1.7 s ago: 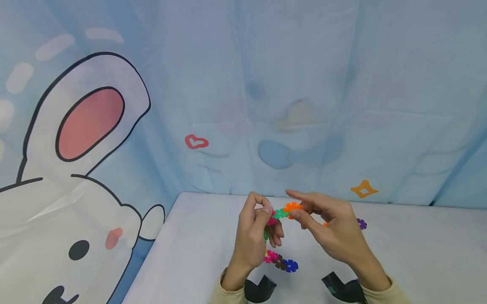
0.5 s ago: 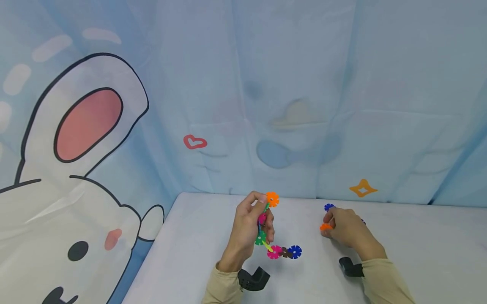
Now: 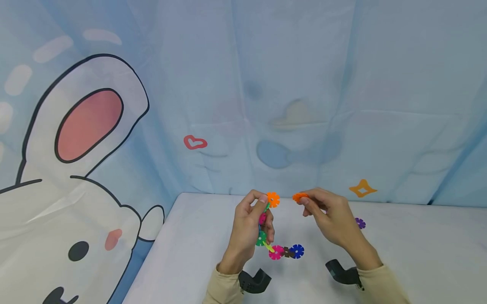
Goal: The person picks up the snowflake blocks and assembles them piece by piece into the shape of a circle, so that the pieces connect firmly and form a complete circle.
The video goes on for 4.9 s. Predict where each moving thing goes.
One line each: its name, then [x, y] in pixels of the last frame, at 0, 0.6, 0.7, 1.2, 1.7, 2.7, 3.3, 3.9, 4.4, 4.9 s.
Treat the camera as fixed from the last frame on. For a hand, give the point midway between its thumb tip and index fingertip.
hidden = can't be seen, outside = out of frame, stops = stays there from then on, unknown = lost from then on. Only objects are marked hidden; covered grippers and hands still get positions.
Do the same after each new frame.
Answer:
multicolored snowflake block chain: [262, 238] [263, 240] [263, 240] [267, 243] [270, 244] [260, 246] [259, 246] [258, 245] [260, 247] [264, 251]
orange snowflake block: [300, 197] [291, 202] [291, 202] [293, 206] [290, 208] [277, 208] [277, 207] [274, 205] [276, 206] [277, 210]
dark blue snowflake block: hidden hidden hidden hidden hidden [329, 211] [330, 213] [303, 198] [290, 205] [290, 208]
left hand: [282, 200] [283, 200] [283, 200] [287, 204] [289, 206] [275, 207] [278, 207] [276, 204] [278, 206] [281, 209]
right hand: [311, 200] [304, 203] [304, 203] [307, 206] [308, 208] [336, 209] [337, 212] [315, 196] [303, 203] [301, 205]

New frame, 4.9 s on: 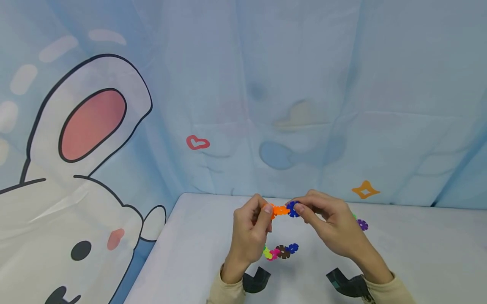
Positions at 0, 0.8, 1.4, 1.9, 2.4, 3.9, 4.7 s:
multicolored snowflake block chain: [267, 252] [270, 252] [264, 249] [268, 250] [270, 252] [277, 259] [270, 252]
orange snowflake block: [281, 210] [280, 211] [262, 206] [260, 205] [262, 207] [274, 213] [260, 211]
dark blue snowflake block: [293, 209] [291, 210] [270, 200] [265, 197] [268, 198] [281, 205] [267, 203]
white snowflake block: hidden hidden hidden hidden [326, 203] [293, 207] [278, 204]
left hand: [283, 210] [290, 206] [274, 201] [271, 200] [278, 199] [290, 205] [274, 205]
right hand: [304, 206] [304, 204] [344, 213] [350, 224] [336, 204] [309, 206] [317, 201]

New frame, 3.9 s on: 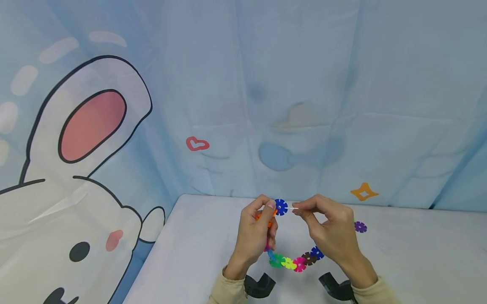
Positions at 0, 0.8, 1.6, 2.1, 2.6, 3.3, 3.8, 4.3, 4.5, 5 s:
multicolored snowflake block chain: [276, 260] [269, 253] [265, 254] [267, 256] [273, 258] [279, 256] [281, 252] [279, 247] stops
orange snowflake block: [273, 215] [259, 212] [256, 215] [254, 216] [259, 220] hidden hidden hidden hidden hidden
dark blue snowflake block: [280, 207] [266, 205] [263, 205] [259, 207] [267, 210] [271, 211] [273, 213] stops
white snowflake block: [292, 209] [277, 206] [274, 205] [269, 205] [278, 208] [280, 210] stops
light green snowflake block: hidden hidden [347, 220] [335, 201] [291, 206] [292, 207] [294, 207] stops
left hand: [290, 207] [273, 206] [274, 203] [269, 206] [279, 207] [281, 208] [284, 210] stops
right hand: [308, 208] [316, 203] [356, 218] [344, 202] [306, 202] stops

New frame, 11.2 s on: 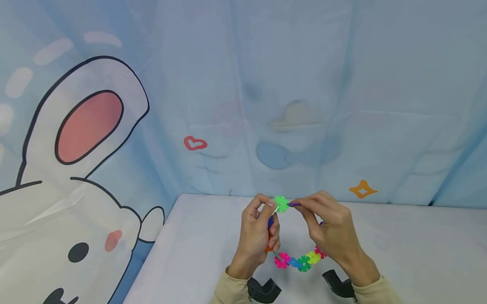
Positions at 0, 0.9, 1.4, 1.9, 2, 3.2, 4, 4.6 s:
multicolored snowflake block chain: [303, 263] [312, 271] [304, 267] [307, 270] [308, 270] [292, 242] [294, 245] [296, 246]
dark blue snowflake block: [271, 222] [273, 224] [269, 221] [275, 224] [276, 224] [253, 213] [260, 218] [264, 220]
white snowflake block: [275, 211] [278, 213] [274, 210] [280, 213] [281, 213] [253, 202] [261, 205] [266, 209]
light green snowflake block: [281, 203] [285, 207] [281, 205] [287, 208] [288, 208] [257, 193] [266, 197] [270, 201]
purple snowflake block: [294, 204] [299, 206] [309, 206] [298, 208] [298, 209] [268, 189] [277, 194] [283, 199]
left hand: [288, 204] [292, 207] [290, 206] [293, 206] [295, 207] [267, 197] [274, 199] [279, 202]
right hand: [306, 203] [311, 207] [321, 208] [310, 209] [310, 210] [319, 197] [311, 197] [311, 197]

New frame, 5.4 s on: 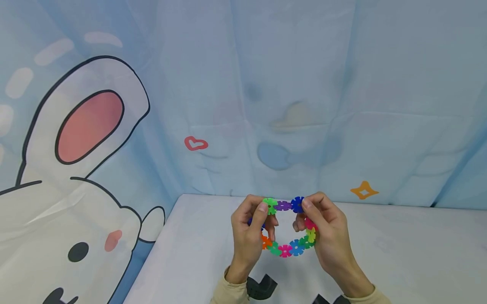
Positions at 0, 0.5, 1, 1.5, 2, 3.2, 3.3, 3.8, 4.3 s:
multicolored snowflake block chain: [296, 247] [295, 247] [295, 249] [298, 248] [313, 242] [323, 259] stops
orange snowflake block: hidden hidden hidden [266, 231] [286, 224] [300, 236] stops
dark blue snowflake block: [251, 222] [251, 225] [252, 222] [264, 221] [285, 215] [301, 229] stops
white snowflake block: hidden hidden hidden [269, 212] [290, 207] [307, 225] stops
light green snowflake block: [270, 206] [270, 209] [270, 208] [276, 203] [296, 201] [314, 222] stops
purple snowflake block: [284, 205] [284, 209] [283, 207] [286, 203] [305, 201] [323, 223] stops
left hand: [281, 205] [281, 209] [281, 207] [275, 214] [297, 211] [313, 237] stops
right hand: [313, 202] [313, 205] [311, 206] [311, 200] [327, 199] [350, 226] stops

